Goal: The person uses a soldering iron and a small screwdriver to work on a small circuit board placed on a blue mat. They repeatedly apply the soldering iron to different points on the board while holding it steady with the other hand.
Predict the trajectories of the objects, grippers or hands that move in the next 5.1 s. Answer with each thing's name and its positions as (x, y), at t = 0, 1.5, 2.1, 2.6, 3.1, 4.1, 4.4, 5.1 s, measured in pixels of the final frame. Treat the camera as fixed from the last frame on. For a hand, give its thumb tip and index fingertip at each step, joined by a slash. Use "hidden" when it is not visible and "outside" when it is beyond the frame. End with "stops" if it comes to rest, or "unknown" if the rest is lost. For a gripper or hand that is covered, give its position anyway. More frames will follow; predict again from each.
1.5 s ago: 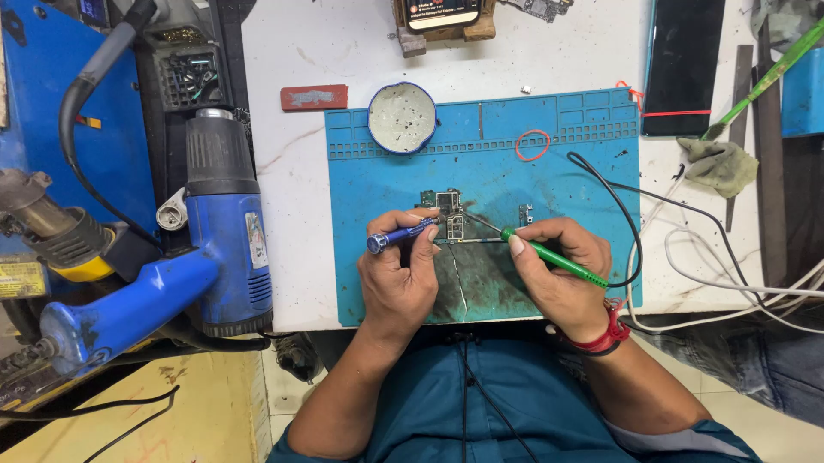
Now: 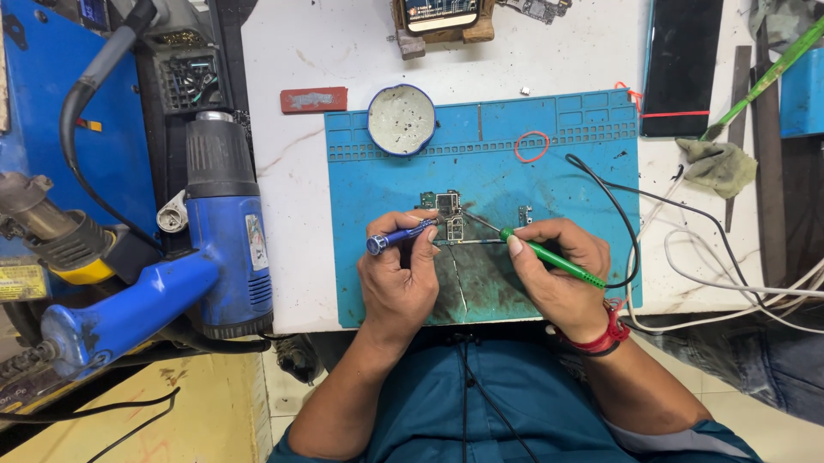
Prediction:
green soldering iron: (547, 255) (549, 255) (549, 255) (549, 255) (520, 255) (522, 265) (523, 265) (537, 259)
small blue screwdriver: (403, 234) (402, 235) (402, 235) (402, 236) (395, 234) (386, 235) (387, 236) (384, 244)
small phone circuit board: (449, 217) (449, 217) (449, 217) (449, 217) (449, 217) (491, 192) (494, 193) (497, 201)
left hand: (432, 231)/(415, 220) (431, 231)/(413, 221) (432, 232)/(414, 221) (432, 231)/(414, 220) (424, 229)/(409, 218) (416, 230)/(399, 219) (417, 233)/(398, 222) (415, 240)/(396, 227)
right hand: (513, 240)/(519, 231) (515, 240)/(522, 234) (518, 240)/(524, 236) (518, 241)/(523, 235) (501, 259)/(503, 221) (501, 253)/(507, 232) (505, 254)/(511, 233) (507, 257)/(529, 216)

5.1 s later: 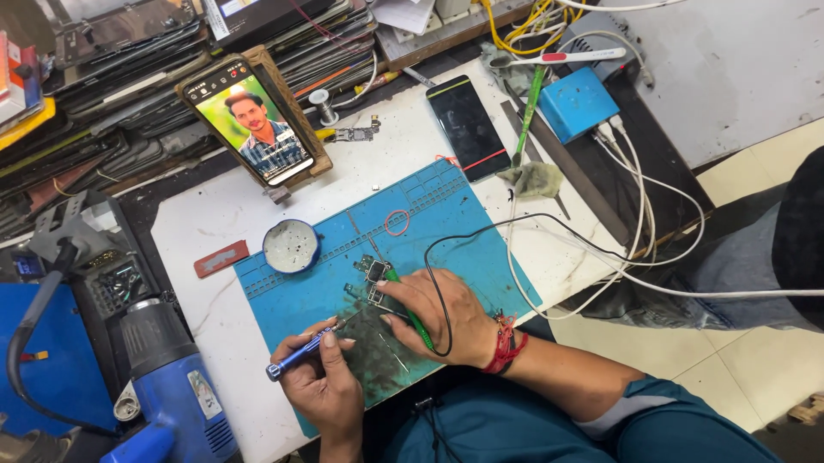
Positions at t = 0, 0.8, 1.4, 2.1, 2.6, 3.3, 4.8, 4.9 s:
green soldering iron: (409, 310) (395, 311) (403, 298) (458, 319) (449, 320) stops
small blue screwdriver: (303, 351) (297, 354) (301, 346) (321, 336) stops
small phone circuit board: (376, 280) (368, 290) (371, 294) (363, 298) stops
left hand: (328, 337)/(309, 333) (325, 339)/(306, 335) (328, 332)/(309, 328) (345, 326)/(326, 323) stops
right hand: (391, 319)/(384, 281) (379, 324)/(370, 281) (384, 314)/(380, 274) (432, 315)/(437, 303) (421, 316)/(429, 311) stops

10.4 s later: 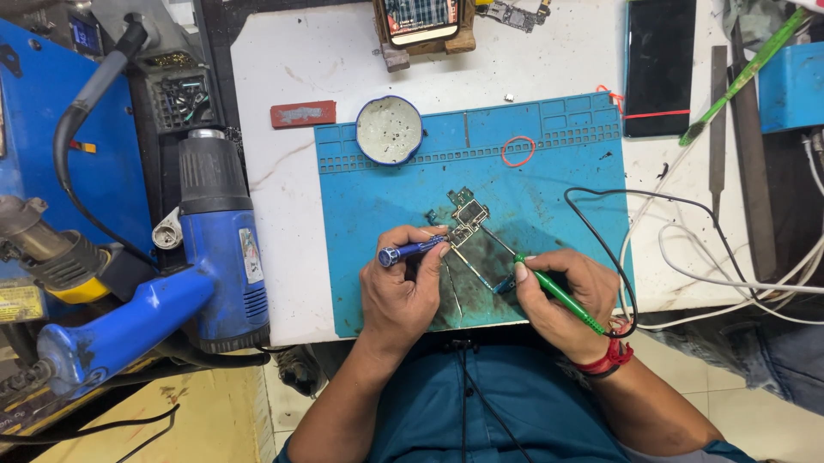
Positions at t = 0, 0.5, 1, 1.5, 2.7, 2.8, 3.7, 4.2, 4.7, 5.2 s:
green soldering iron: (550, 284) (569, 268) (561, 269) (560, 270) (556, 271) stops
right hand: (520, 264)/(532, 264) (542, 253)/(553, 246) (530, 252)/(543, 246) (530, 253)/(541, 248) (527, 255)/(537, 250) stops

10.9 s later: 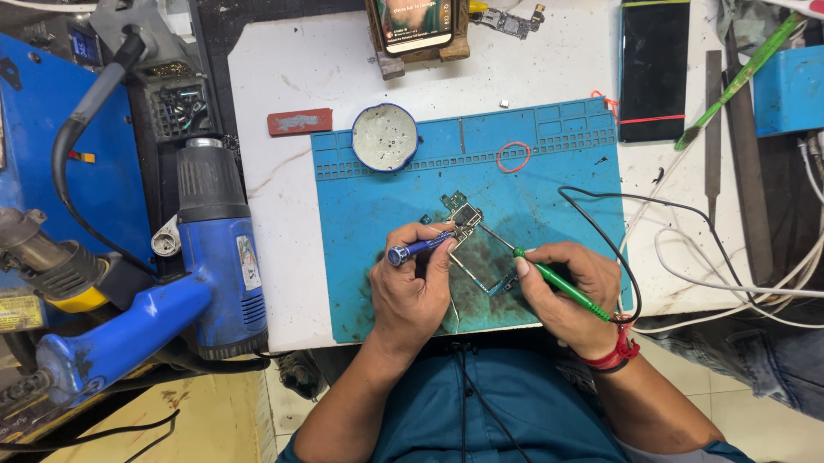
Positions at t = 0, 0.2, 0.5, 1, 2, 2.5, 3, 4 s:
green soldering iron: (551, 277) (551, 277) (550, 278) (550, 278) (552, 276) (553, 276) (542, 277) (477, 227)
small blue screwdriver: (420, 246) (420, 246) (420, 246) (420, 246) (420, 246) (421, 247) (406, 249) (351, 264)
small phone circuit board: (462, 223) (462, 223) (462, 223) (462, 223) (462, 223) (462, 223) (462, 223) (439, 221)
left hand: (449, 240)/(433, 233) (449, 242)/(433, 232) (450, 241)/(433, 232) (449, 242)/(434, 232) (449, 241)/(433, 233) (450, 242)/(433, 234) (439, 245)/(419, 233) (384, 258)/(359, 248)
right hand: (522, 261)/(533, 256) (522, 261)/(533, 256) (521, 261)/(531, 257) (520, 263)/(530, 259) (522, 260)/(533, 255) (526, 261)/(534, 256) (523, 279)/(521, 248) (451, 238)/(458, 201)

